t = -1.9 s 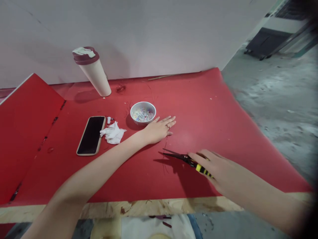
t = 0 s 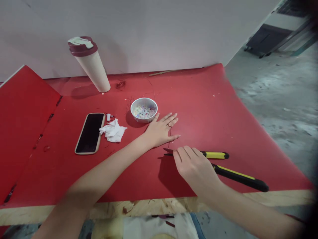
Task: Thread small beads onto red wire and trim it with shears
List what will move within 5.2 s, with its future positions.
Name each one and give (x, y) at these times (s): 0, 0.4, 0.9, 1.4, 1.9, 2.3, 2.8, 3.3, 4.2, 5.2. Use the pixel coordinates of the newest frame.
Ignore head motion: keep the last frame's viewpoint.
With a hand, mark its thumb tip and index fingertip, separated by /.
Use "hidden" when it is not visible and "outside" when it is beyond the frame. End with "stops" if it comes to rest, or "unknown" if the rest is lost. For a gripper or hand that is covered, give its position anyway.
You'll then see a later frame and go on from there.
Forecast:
yellow and black shears: (209, 163) (209, 170) (210, 171) (211, 173) (214, 180) (241, 169) (208, 136) (206, 133) stops
thin red wire: (170, 141) (169, 142) (170, 142) (170, 143) (170, 144) (168, 144) (168, 144) (162, 144) (158, 131) (168, 148)
right hand: (185, 155)/(179, 158) (182, 162)/(175, 161) (181, 164)/(174, 160) (180, 167)/(174, 163) (182, 175)/(173, 169) (210, 157)/(199, 157) (190, 119)/(188, 114) (165, 149)/(159, 152) (159, 126)/(161, 128) (172, 122)/(174, 125)

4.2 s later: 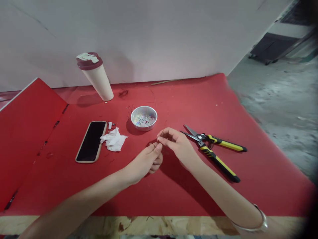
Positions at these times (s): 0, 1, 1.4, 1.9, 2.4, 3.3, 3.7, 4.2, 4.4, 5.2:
thin red wire: (158, 142) (168, 160) (159, 145) (162, 146) (162, 146) (165, 148) (167, 146) (164, 146) (163, 147) (166, 153)
left hand: (164, 142)/(162, 157) (172, 165)/(169, 183) (161, 144)/(160, 158) (156, 150)/(158, 149) (156, 148)/(157, 142) (154, 153)/(159, 157) (164, 147)/(168, 157) (163, 144)/(161, 154) (163, 145)/(163, 155) (167, 149)/(166, 163)
right hand: (159, 138)/(161, 139) (172, 134)/(173, 138) (163, 143)/(164, 144) (164, 142)/(166, 147) (163, 140)/(163, 148) (169, 138)/(169, 145) (174, 137)/(174, 141) (166, 142)/(168, 145) (165, 141)/(167, 149) (172, 148)/(169, 147)

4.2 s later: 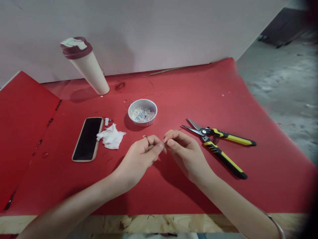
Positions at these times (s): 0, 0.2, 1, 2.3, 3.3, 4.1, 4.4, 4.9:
thin red wire: (164, 143) (164, 144) (168, 152) (171, 158) (164, 151) (162, 149) (160, 148) (165, 150)
left hand: (163, 143)/(160, 153) (163, 144)/(163, 154) (167, 149)/(167, 165) (169, 171)/(164, 171) (161, 152)/(157, 164) (161, 147)/(161, 161) (161, 148)/(161, 159) (161, 153)/(163, 166)
right hand: (167, 140)/(168, 144) (165, 139)/(167, 148) (173, 148)/(169, 147) (173, 142)/(174, 150) (178, 132)/(176, 139) (179, 131)/(167, 143) (162, 147)/(161, 147) (178, 133)/(182, 138)

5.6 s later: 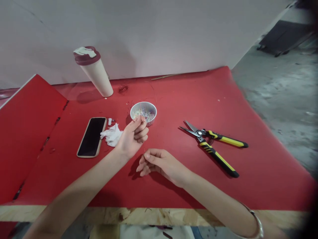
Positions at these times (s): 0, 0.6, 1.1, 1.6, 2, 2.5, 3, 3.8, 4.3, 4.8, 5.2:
thin red wire: (144, 146) (130, 158) (141, 141) (141, 150) (141, 148) (141, 149) (141, 153) (157, 143) stops
left hand: (143, 118)/(144, 122) (118, 102)/(118, 104) (137, 113)/(137, 116) (144, 129)/(145, 131) (141, 127)/(141, 129) (140, 126)/(141, 129) (139, 127)/(139, 131) (156, 143)/(150, 151) (154, 143)/(145, 150) stops
right hand: (145, 154)/(143, 164) (136, 196)/(140, 206) (147, 149)/(145, 145) (144, 162)/(136, 161) (146, 156)/(138, 156) (144, 161)/(140, 162) (149, 161)/(138, 160) (161, 136)/(162, 141) (159, 138)/(161, 143) (159, 137)/(162, 143) (159, 138)/(163, 143)

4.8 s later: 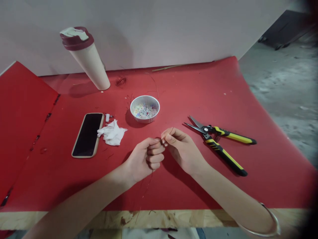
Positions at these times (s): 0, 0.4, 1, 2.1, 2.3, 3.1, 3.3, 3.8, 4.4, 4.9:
thin red wire: (161, 141) (162, 142) (162, 142) (162, 142) (164, 143) (159, 148) (160, 149) (167, 142) (152, 139) (126, 120)
small metal bowl of beads: (145, 109) (145, 109) (145, 109) (145, 109) (145, 109) (145, 109) (145, 109) (145, 109) (144, 108) (155, 116)
left hand: (159, 142)/(149, 150) (159, 141)/(148, 149) (161, 142)/(150, 149) (161, 144)/(150, 151) (161, 146)/(151, 153) (161, 146)/(151, 154) (162, 148)/(152, 155) (163, 147)/(152, 155) (152, 139)/(143, 147) (126, 114)/(129, 120)
right hand: (164, 135)/(168, 142) (165, 136)/(169, 142) (165, 136)/(169, 142) (167, 134)/(170, 142) (170, 130)/(172, 137) (160, 145)/(162, 149) (163, 145)/(162, 151) (176, 132)/(180, 136) (154, 103)/(151, 101) (167, 100)/(163, 102)

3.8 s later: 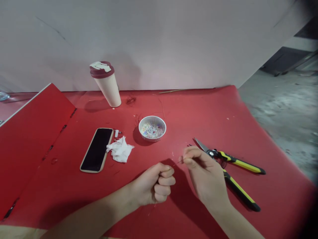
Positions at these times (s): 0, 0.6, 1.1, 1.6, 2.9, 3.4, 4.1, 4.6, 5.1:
thin red wire: (175, 165) (161, 159) (137, 138) (137, 174) (141, 172) stops
small metal bowl of beads: (152, 129) (153, 127) (164, 137) (158, 144) (160, 141) (160, 141) (161, 142) stops
left hand: (171, 170)/(160, 176) (160, 160)/(151, 166) (138, 133)/(139, 138) (148, 137)/(147, 142) (146, 139)/(142, 148) (147, 139)/(145, 145) (152, 142)/(152, 142) stops
right hand: (184, 155)/(187, 160) (162, 123)/(159, 121) (175, 124)/(171, 125) (179, 132)/(168, 133) (178, 139)/(173, 135) (178, 138)/(171, 134) (171, 146)/(169, 148) (171, 152)/(165, 155) (168, 153)/(162, 154)

